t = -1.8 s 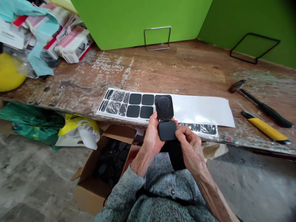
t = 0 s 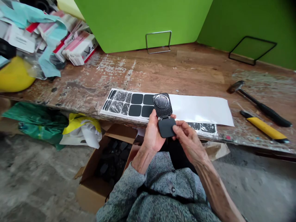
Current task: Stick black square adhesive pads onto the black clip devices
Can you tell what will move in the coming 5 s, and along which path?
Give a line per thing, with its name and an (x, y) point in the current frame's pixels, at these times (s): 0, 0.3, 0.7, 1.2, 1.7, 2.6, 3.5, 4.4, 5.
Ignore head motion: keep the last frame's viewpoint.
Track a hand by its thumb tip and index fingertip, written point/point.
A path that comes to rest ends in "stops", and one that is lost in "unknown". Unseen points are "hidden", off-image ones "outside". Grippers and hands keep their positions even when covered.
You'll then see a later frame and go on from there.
black clip device with square pad: (165, 117) (163, 116) (151, 124) (112, 159) hidden hidden hidden hidden hidden
white backing sheet with five black pads: (180, 109) (180, 109) (180, 109) (180, 109) (180, 109) (177, 115) (175, 109) (170, 108) (177, 112)
plastic-wrapped pack of black pad sheets: (147, 121) (147, 121) (147, 121) (147, 121) (147, 121) (157, 129) (164, 126) (157, 125) (156, 127)
left hand: (156, 109)/(170, 111) (160, 111)/(166, 111) (152, 123)/(155, 123) (112, 155)/(115, 154) (114, 150)/(113, 153) (115, 106)/(112, 104) (110, 102)/(110, 101) (106, 100)/(107, 102) (109, 101)/(108, 98)
right hand: (175, 126)/(172, 126) (170, 128)/(168, 128) (162, 136)/(161, 132) (152, 150)/(153, 144) (164, 131)/(164, 129) (193, 129)/(197, 117) (193, 121)/(196, 113) (189, 119)/(189, 111) (158, 118)/(159, 108)

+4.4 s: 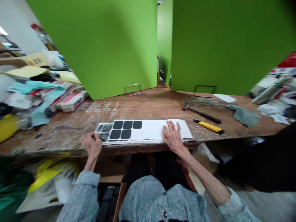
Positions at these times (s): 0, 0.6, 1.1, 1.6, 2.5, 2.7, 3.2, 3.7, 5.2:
white backing sheet with five black pads: (150, 130) (155, 132) (154, 131) (164, 128) (213, 102) (232, 93) (199, 122) (198, 121) (196, 123)
plastic-wrapped pack of black pad sheets: (139, 141) (139, 144) (131, 135) (131, 135) (131, 135) (131, 135) (131, 135) (135, 128) (140, 127)
left hand: (97, 134)/(98, 136) (100, 133)/(99, 132) (112, 128)/(114, 131) (125, 135)/(119, 132) (165, 130)/(161, 128) (172, 130)/(168, 127) (166, 125)/(166, 128) (170, 126)/(170, 124) (166, 126)/(168, 122)
right hand: (163, 133)/(162, 128) (141, 138)/(141, 131) (127, 140)/(123, 130) (149, 128)/(141, 120) (228, 95)/(225, 95) (243, 81)/(242, 75) (197, 128)/(186, 122) (194, 132)/(185, 130) (181, 135)/(171, 128)

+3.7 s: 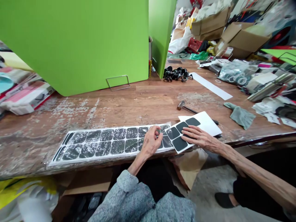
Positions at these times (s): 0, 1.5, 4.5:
plastic-wrapped pack of black pad sheets: (115, 143) (122, 141) (124, 148)
left hand: (162, 134)/(163, 130) (158, 135)/(161, 130) (74, 154)/(59, 153)
right hand: (191, 140)/(181, 137) (175, 145)/(164, 137) unknown

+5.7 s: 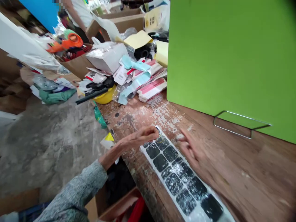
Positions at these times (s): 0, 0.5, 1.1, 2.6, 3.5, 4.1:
white backing sheet with five black pads: (215, 213) (215, 213) (215, 213) outside outside outside
plastic-wrapped pack of black pad sheets: (183, 180) (192, 201) (197, 198) (188, 190) (172, 196) (178, 184)
left hand: (157, 133)/(154, 137) (182, 186)/(175, 193) (176, 170)/(170, 153) (161, 171)/(153, 159) (154, 157)/(156, 158) (146, 164)/(142, 163)
right hand: (172, 146)/(169, 135) (186, 192)/(188, 198) (190, 164)/(186, 157) (168, 155)/(172, 157) (169, 164)/(163, 161) (173, 152)/(174, 146)

